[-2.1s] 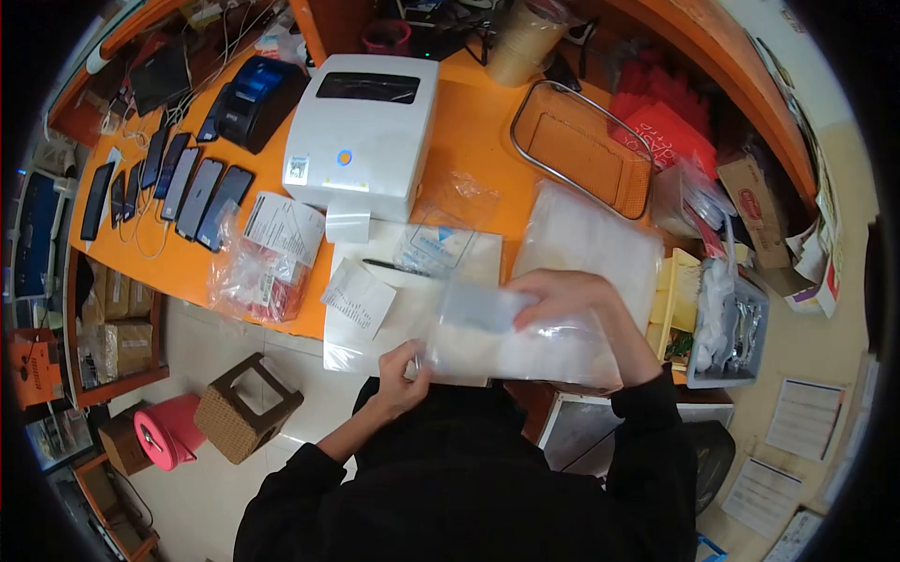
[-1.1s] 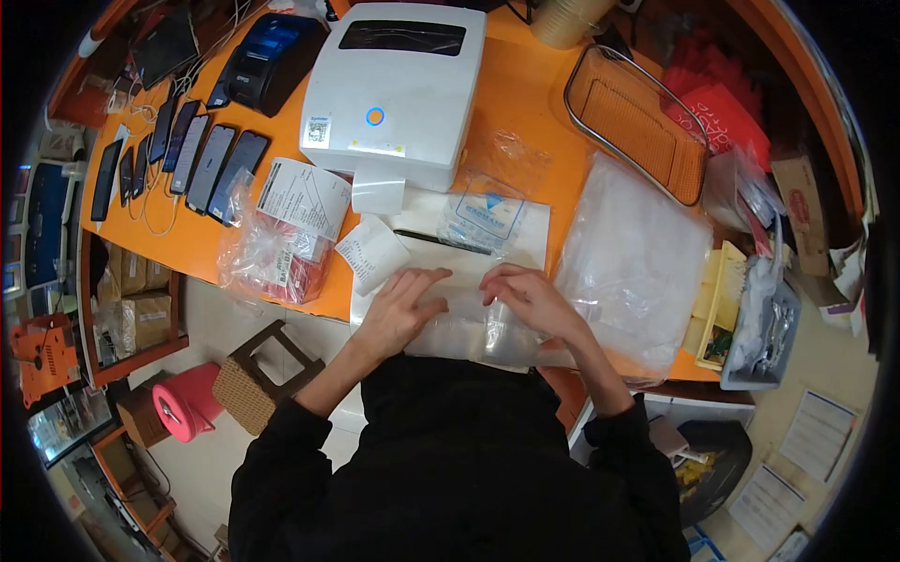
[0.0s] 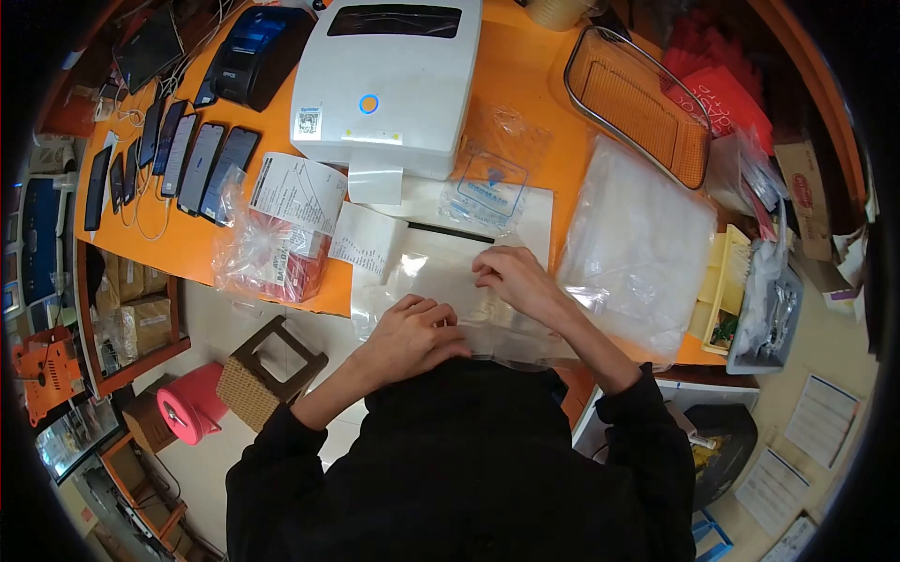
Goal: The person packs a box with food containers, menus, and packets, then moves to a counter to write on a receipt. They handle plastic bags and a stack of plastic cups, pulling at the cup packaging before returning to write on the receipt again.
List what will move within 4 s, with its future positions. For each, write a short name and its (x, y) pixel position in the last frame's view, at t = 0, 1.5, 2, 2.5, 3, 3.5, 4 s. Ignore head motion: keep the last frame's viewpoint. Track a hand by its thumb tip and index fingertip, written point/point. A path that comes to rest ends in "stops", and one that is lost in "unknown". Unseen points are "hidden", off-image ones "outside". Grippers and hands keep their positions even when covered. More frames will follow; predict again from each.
left hand: (453, 346)/(465, 334) (454, 316)/(449, 306) (449, 327)/(447, 317) (452, 318)/(455, 312) (454, 299)/(452, 290) (460, 305)/(455, 292) (457, 325)/(449, 318)

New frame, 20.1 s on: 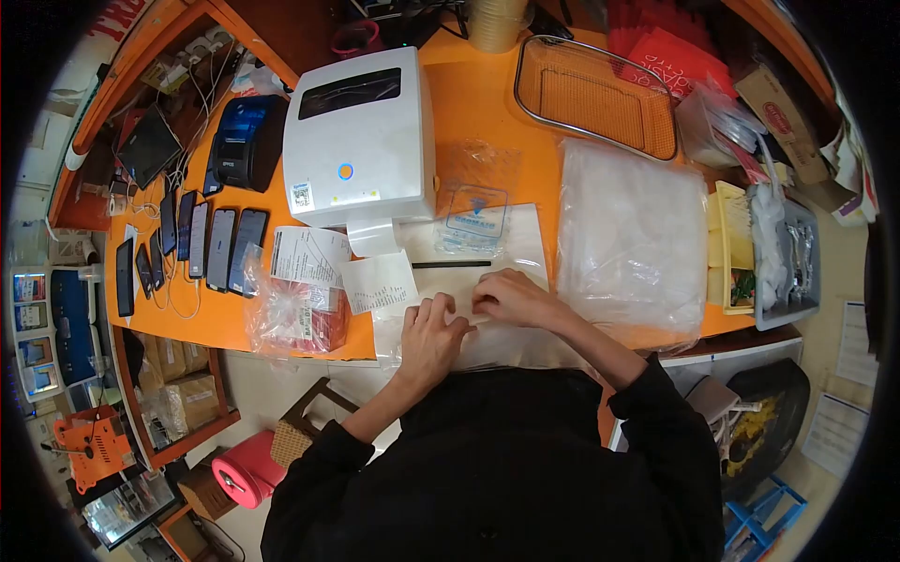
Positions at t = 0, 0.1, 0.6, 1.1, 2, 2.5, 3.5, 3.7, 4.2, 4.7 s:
stack of clear plastic bags: (487, 341) (486, 342) (486, 342) (487, 343) (491, 347) (488, 334) (525, 283) (515, 293) (516, 302) (507, 309)
left hand: (471, 323)/(463, 323) (473, 330)/(465, 328) (469, 327)/(466, 321) (468, 330)/(463, 323) (460, 352)/(460, 343) (432, 324)/(424, 310) (473, 345)/(476, 319) (461, 328)/(460, 326) (468, 274)/(435, 300) (460, 301)/(449, 271)
right hand: (479, 311)/(481, 307) (476, 312)/(477, 306) (481, 311)/(482, 306) (484, 311)/(483, 306) (494, 359)/(486, 338) (486, 335)/(490, 310) (525, 272)/(516, 253) (514, 291)/(508, 276) (510, 260)/(507, 259) (503, 286)/(496, 285)

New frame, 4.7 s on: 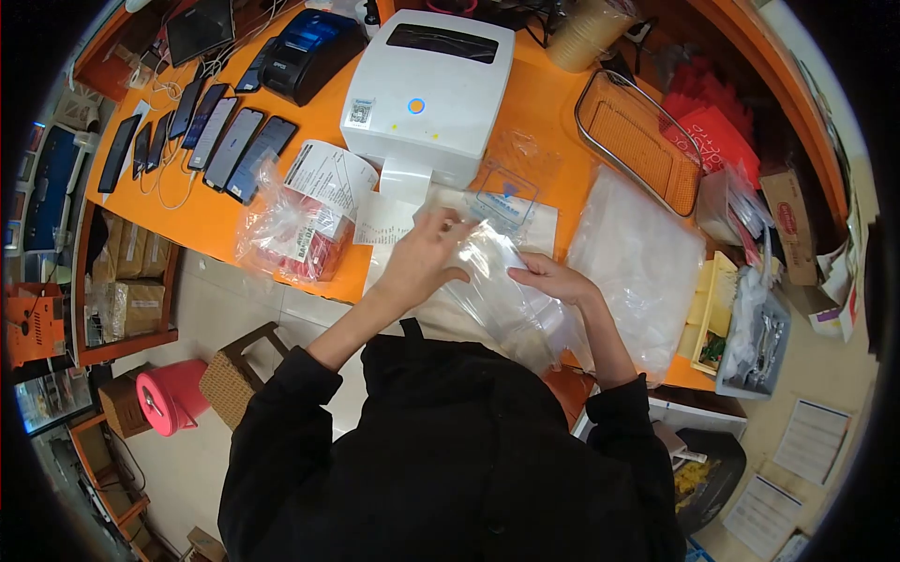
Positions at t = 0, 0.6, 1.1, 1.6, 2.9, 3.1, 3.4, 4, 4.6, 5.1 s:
stack of clear plastic bags: (509, 295) (510, 295) (514, 301) (496, 297) (473, 305) (475, 300) (473, 303) (468, 298) (467, 299) (466, 289)
left hand: (472, 271)/(470, 239) (493, 304)/(506, 291) (509, 272)/(502, 263) (496, 231)/(491, 219) (412, 265)/(409, 267) (427, 290)/(411, 259) (428, 291)/(418, 262) (430, 290)/(429, 275) (406, 284)/(408, 279) (403, 282)/(408, 272)
right hand: (510, 273)/(500, 271) (507, 274)/(492, 261) (519, 263)/(512, 260) (513, 283)/(505, 275) (482, 286)/(459, 270) (479, 286)/(458, 253) (495, 267)/(486, 257) (477, 295)/(476, 272) (531, 320)/(534, 299) (550, 312)/(545, 290)

